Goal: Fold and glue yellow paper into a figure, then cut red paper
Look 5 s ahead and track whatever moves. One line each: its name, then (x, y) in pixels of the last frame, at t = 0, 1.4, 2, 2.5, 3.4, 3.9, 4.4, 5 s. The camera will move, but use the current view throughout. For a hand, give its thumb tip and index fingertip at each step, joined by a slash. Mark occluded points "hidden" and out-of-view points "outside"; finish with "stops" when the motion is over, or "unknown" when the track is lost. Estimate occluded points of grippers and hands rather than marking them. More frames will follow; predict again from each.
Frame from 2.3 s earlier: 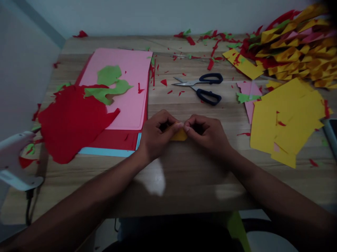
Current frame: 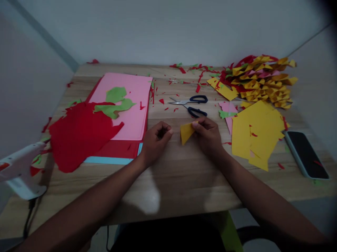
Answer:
small folded yellow paper: (187, 132) (180, 133) (181, 137) (178, 141) (180, 145) (180, 146) (179, 139) (178, 145)
left hand: (173, 131)/(170, 134) (174, 137)/(171, 127) (177, 138)/(172, 133) (173, 141)/(172, 139) (174, 139)/(174, 136) (174, 140)/(175, 136) (172, 138)/(171, 136) (172, 137)/(170, 134)
right hand: (192, 124)/(195, 127) (181, 137)/(178, 118) (182, 134)/(185, 133) (183, 137)/(183, 137) (184, 144)/(173, 141) (185, 149)/(175, 141) (184, 137)/(180, 134) (184, 143)/(174, 138)

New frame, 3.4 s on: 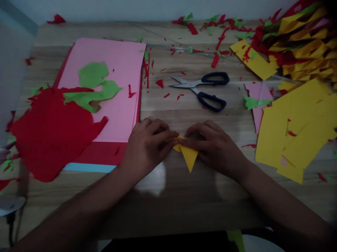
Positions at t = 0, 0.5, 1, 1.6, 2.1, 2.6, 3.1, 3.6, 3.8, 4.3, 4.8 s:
small folded yellow paper: (184, 149) (184, 150) (183, 140) (181, 147) (182, 145) (182, 147) (182, 146) (183, 147) (183, 147) (180, 146) (183, 145)
left hand: (176, 141)/(177, 136) (176, 141)/(178, 136) (174, 139)/(173, 134) (174, 137)/(172, 132) (171, 135)/(170, 133) (171, 135)/(174, 132) (169, 137)/(175, 132) (178, 142)/(173, 136) (178, 141)/(173, 136) (183, 144)/(174, 136) (179, 141)/(175, 131)
right hand: (190, 147)/(175, 143) (190, 154)/(178, 143) (190, 138)/(185, 133) (190, 146)/(176, 139) (190, 147)/(177, 138) (191, 147)/(176, 139) (191, 147)/(177, 139) (184, 152)/(178, 135) (186, 150)/(179, 136) (188, 151)/(179, 136) (207, 152)/(200, 145)

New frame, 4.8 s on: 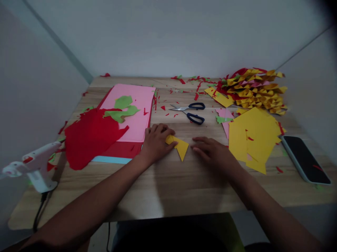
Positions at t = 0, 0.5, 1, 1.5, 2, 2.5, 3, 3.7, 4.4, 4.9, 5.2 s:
small folded yellow paper: (178, 145) (175, 147) (176, 140) (177, 144) (178, 149) (174, 142) (178, 144) (179, 145) (175, 136) (179, 139) (179, 142)
left hand: (175, 142)/(172, 136) (172, 142)/(171, 135) (174, 139)/(171, 134) (177, 140)/(170, 139) (179, 141)/(175, 142) (170, 133)/(167, 135) (174, 136)/(170, 137) (177, 137)/(174, 139) (172, 129)/(169, 131) (172, 132)/(168, 133) (173, 134)/(171, 134)
right hand: (194, 148)/(190, 146) (176, 147)/(176, 143) (176, 142)/(181, 144) (177, 140)/(180, 142) (177, 142)/(179, 143) (179, 139)/(181, 141) (180, 137)/(181, 139) (179, 138)/(180, 140) (185, 133)/(187, 135) (186, 130)/(186, 131) (178, 136)/(180, 138)

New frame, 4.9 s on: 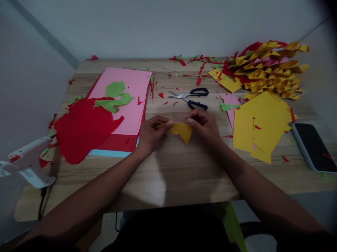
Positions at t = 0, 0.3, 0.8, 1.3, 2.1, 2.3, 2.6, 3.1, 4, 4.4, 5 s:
small folded yellow paper: (179, 130) (179, 134) (181, 132) (182, 136) (178, 136) (176, 133) (172, 128) (181, 136) stops
left hand: (172, 124)/(168, 124) (173, 125)/(171, 125) (176, 125)/(174, 126) (179, 129)/(175, 131) (175, 126)/(171, 129) (170, 124)/(167, 126) (162, 118)/(159, 120) (179, 127)/(175, 130) stops
right hand: (187, 121)/(188, 122) (179, 128)/(180, 129) (182, 125)/(184, 127) (179, 129)/(181, 131) (179, 129)/(181, 132) (180, 128)/(183, 131) (185, 124)/(188, 127) (178, 127)/(181, 130) stops

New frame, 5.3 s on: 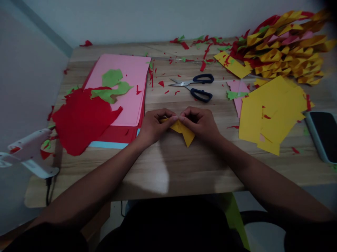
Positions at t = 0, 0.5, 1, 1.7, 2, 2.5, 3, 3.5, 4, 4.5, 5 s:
small folded yellow paper: (182, 129) (181, 129) (181, 129) (182, 129) (182, 130) (175, 121) (181, 127) (181, 129) (174, 118) (182, 126) (181, 128)
left hand: (179, 118)/(176, 120) (176, 118)/(175, 120) (175, 118)/(175, 120) (178, 119)/(176, 120) (179, 120)/(176, 122) (169, 111)/(166, 114) (179, 118)/(175, 119) (178, 117)/(174, 119) (166, 107)/(164, 110) (178, 117)/(175, 118) (177, 117)/(174, 118)
right hand: (178, 119)/(181, 121) (179, 119)/(181, 121) (179, 119)/(181, 122) (178, 119)/(180, 122) (180, 120)/(181, 124) (186, 117)/(186, 119) (182, 117)/(183, 119) (181, 119)/(182, 122) (188, 115)/(189, 118) (180, 117)/(182, 118) (181, 119)/(182, 122)

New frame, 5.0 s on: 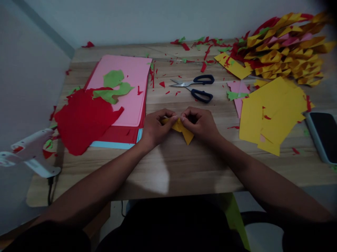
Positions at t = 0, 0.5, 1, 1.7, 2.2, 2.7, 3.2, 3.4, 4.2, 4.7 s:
small folded yellow paper: (182, 128) (175, 115) (180, 122) (180, 115) (182, 120) (171, 130) (174, 122) (175, 123) (175, 126) (173, 122)
left hand: (178, 117)/(175, 118) (165, 106)/(163, 108) (175, 116)/(174, 114) (174, 115)/(170, 112) (175, 117)/(174, 112) (174, 113)/(174, 115) (179, 118)/(173, 108) (178, 117)/(173, 116) (179, 117)/(173, 120) (180, 118)/(174, 121)
right hand: (181, 119)/(183, 122) (195, 109)/(197, 112) (184, 115)/(187, 119) (191, 109)/(192, 115) (179, 123)/(182, 116) (177, 133)/(171, 125) (178, 124)/(179, 119) (180, 121)/(184, 121) stops

